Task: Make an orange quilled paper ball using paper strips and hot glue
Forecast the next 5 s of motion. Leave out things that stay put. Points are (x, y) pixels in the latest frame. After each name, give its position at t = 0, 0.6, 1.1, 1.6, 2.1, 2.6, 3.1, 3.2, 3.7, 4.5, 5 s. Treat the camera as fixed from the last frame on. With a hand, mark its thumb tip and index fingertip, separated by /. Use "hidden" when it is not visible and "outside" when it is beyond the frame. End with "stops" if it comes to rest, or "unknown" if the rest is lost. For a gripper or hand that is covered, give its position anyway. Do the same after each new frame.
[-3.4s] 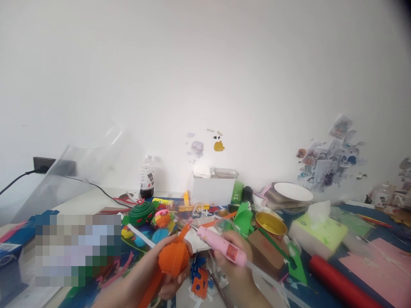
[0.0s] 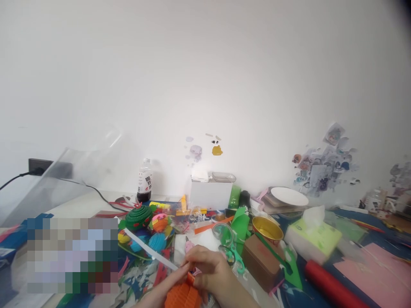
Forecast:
orange quilled paper ball: (182, 298) (192, 287) (192, 300) (182, 294) (170, 255) (185, 257) (185, 254) (185, 255) (185, 255) (187, 250) (191, 258)
orange paper strip: (191, 277) (197, 255) (203, 254) (229, 252) (207, 258) hidden hidden hidden hidden (205, 261) (208, 263)
left hand: (193, 259)/(198, 274) (195, 258)/(205, 274) (199, 278)/(204, 303) (194, 257)/(196, 266) (174, 236)/(177, 240) (185, 244)/(191, 236) (190, 251)/(191, 233) (190, 253)/(191, 234) (189, 255)/(191, 231) (186, 249)/(188, 229) (186, 250)/(190, 226)
right hand: (193, 282)/(186, 261) (197, 264)/(193, 251) (212, 238)/(207, 233) (254, 214)/(251, 213) (221, 237)/(216, 230) (198, 264)/(188, 254) (198, 263)/(190, 253) (199, 263)/(190, 252) (199, 261)/(189, 250) (196, 262)/(195, 241) (193, 270)/(189, 252)

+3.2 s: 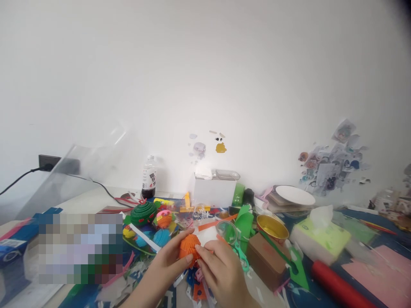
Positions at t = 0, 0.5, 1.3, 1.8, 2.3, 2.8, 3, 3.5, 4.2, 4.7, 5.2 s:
orange quilled paper ball: (189, 251) (190, 251) (192, 246) (195, 255) (195, 247) (194, 244) (191, 246) (196, 253) (193, 265) (197, 252) (193, 250)
orange paper strip: hidden hidden (210, 257) (212, 260) (210, 261) (210, 255) (210, 261) (217, 255) (215, 264) (215, 260) (214, 258)
left hand: (195, 249)/(195, 230) (194, 251)/(195, 227) (190, 246)/(192, 225) (191, 246)/(194, 222) (193, 253)/(192, 241) (192, 251)/(193, 234) (194, 251)/(193, 236) (197, 249)/(205, 239) (184, 259)/(199, 259) (190, 250)/(197, 240) (191, 247)/(198, 235)
right hand: (203, 260)/(194, 249) (203, 258)/(194, 247) (200, 259)/(199, 237) (198, 266)/(194, 248) (196, 261)/(197, 245) (196, 255)/(197, 245) (197, 261)/(196, 247) (204, 261)/(202, 244) (199, 275)/(194, 250) (192, 268)/(199, 250) (198, 264)/(199, 245)

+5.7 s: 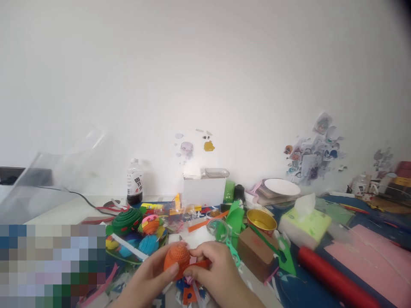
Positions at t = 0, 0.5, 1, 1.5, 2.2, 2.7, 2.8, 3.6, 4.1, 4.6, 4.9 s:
orange quilled paper ball: (177, 259) (178, 270) (180, 263) (178, 263) (177, 263) (166, 267) (162, 260) (165, 270) (164, 258) (160, 245) (157, 243)
pink hot glue gun: (190, 278) (190, 278) (190, 278) (190, 278) (190, 278) (190, 278) (190, 278) (193, 243) (211, 221) (220, 220) (212, 229)
orange paper strip: (200, 264) (203, 263) (201, 261) hidden hidden (185, 257) (180, 249) (176, 264) (181, 246) (178, 244) (177, 243)
left hand: (179, 261)/(185, 244) (175, 262)/(191, 248) (179, 253)/(188, 247) (173, 253)/(187, 242) (181, 264)/(184, 247) (177, 253)/(178, 255) (170, 243)/(172, 248) (173, 250)/(174, 258) (173, 246)/(174, 247) (169, 250)/(171, 241) (160, 250)/(169, 245)
right hand: (180, 268)/(187, 267) (183, 275)/(181, 255) (182, 264)/(186, 257) (187, 263)/(185, 249) (179, 269)/(183, 263) (194, 249)/(191, 254) (204, 248)/(195, 244) (208, 255)/(196, 246) (210, 226)/(209, 228) (220, 216)/(216, 225) (216, 221)/(212, 235)

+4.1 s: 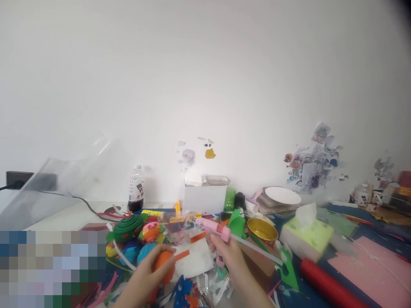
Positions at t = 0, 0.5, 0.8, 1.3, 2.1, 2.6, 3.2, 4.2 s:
orange quilled paper ball: (165, 266) (161, 253) (159, 251) (155, 255) (153, 254) (150, 251) (146, 245) (162, 262)
pink hot glue gun: (213, 228) (222, 227) (214, 237) (209, 243) (210, 243) (205, 248) (200, 253) (183, 268)
orange paper strip: (182, 255) (179, 253) (178, 251) (176, 251) (174, 250) hidden hidden (180, 249)
left hand: (175, 254)/(174, 255) (170, 259)/(172, 249) (161, 258)/(170, 253) (155, 261)/(170, 253) (152, 260)/(169, 253) (152, 255)/(164, 250) (153, 248)/(156, 242) (166, 263)/(166, 236)
right hand: (211, 234)/(210, 236) (221, 224)/(218, 234) (217, 229)/(213, 243) (211, 235)/(211, 249) (211, 235)/(214, 248) unknown

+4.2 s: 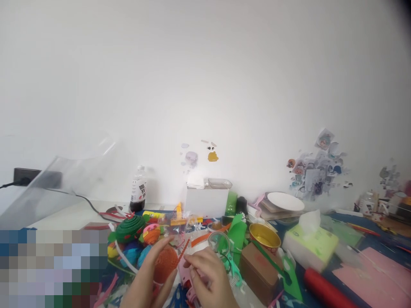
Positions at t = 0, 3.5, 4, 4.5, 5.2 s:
orange quilled paper ball: (165, 264) (166, 286) (165, 281) (168, 278) (171, 269)
right hand: (194, 268)/(181, 260) (185, 307)/(174, 264) (192, 293)/(179, 257) (196, 276)/(179, 255) (181, 295)/(188, 243)

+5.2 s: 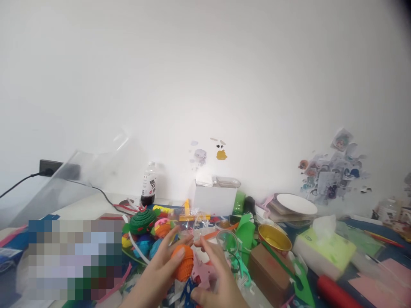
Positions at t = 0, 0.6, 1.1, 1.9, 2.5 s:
orange quilled paper ball: (182, 263) (193, 258) (195, 254) (199, 264) (197, 258)
left hand: (182, 245)/(177, 225) (186, 253)/(192, 239) (185, 249)/(192, 237) (195, 272)/(201, 246) (195, 267)/(195, 243)
right hand: (194, 289)/(200, 239) (201, 269)/(199, 243) (205, 258)/(202, 240) (211, 248)/(201, 247) (208, 254)/(201, 245)

